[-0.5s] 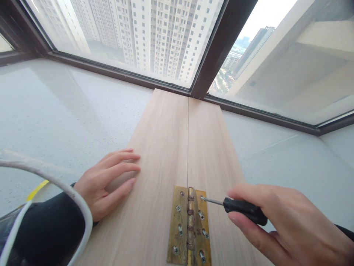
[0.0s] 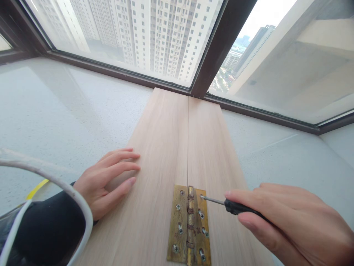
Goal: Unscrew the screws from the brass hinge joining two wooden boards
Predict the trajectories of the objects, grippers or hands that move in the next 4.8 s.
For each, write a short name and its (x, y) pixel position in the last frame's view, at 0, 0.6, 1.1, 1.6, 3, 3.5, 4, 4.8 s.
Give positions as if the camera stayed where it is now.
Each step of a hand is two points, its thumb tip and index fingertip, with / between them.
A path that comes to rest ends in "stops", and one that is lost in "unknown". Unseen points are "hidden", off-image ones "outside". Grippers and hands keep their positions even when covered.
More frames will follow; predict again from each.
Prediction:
black-handled screwdriver: (236, 208) (231, 200) (237, 202) hidden (231, 196) (227, 208) (228, 208) (231, 207)
right hand: (209, 205)/(220, 189) (209, 209)/(221, 190) (215, 218)/(224, 196) unknown

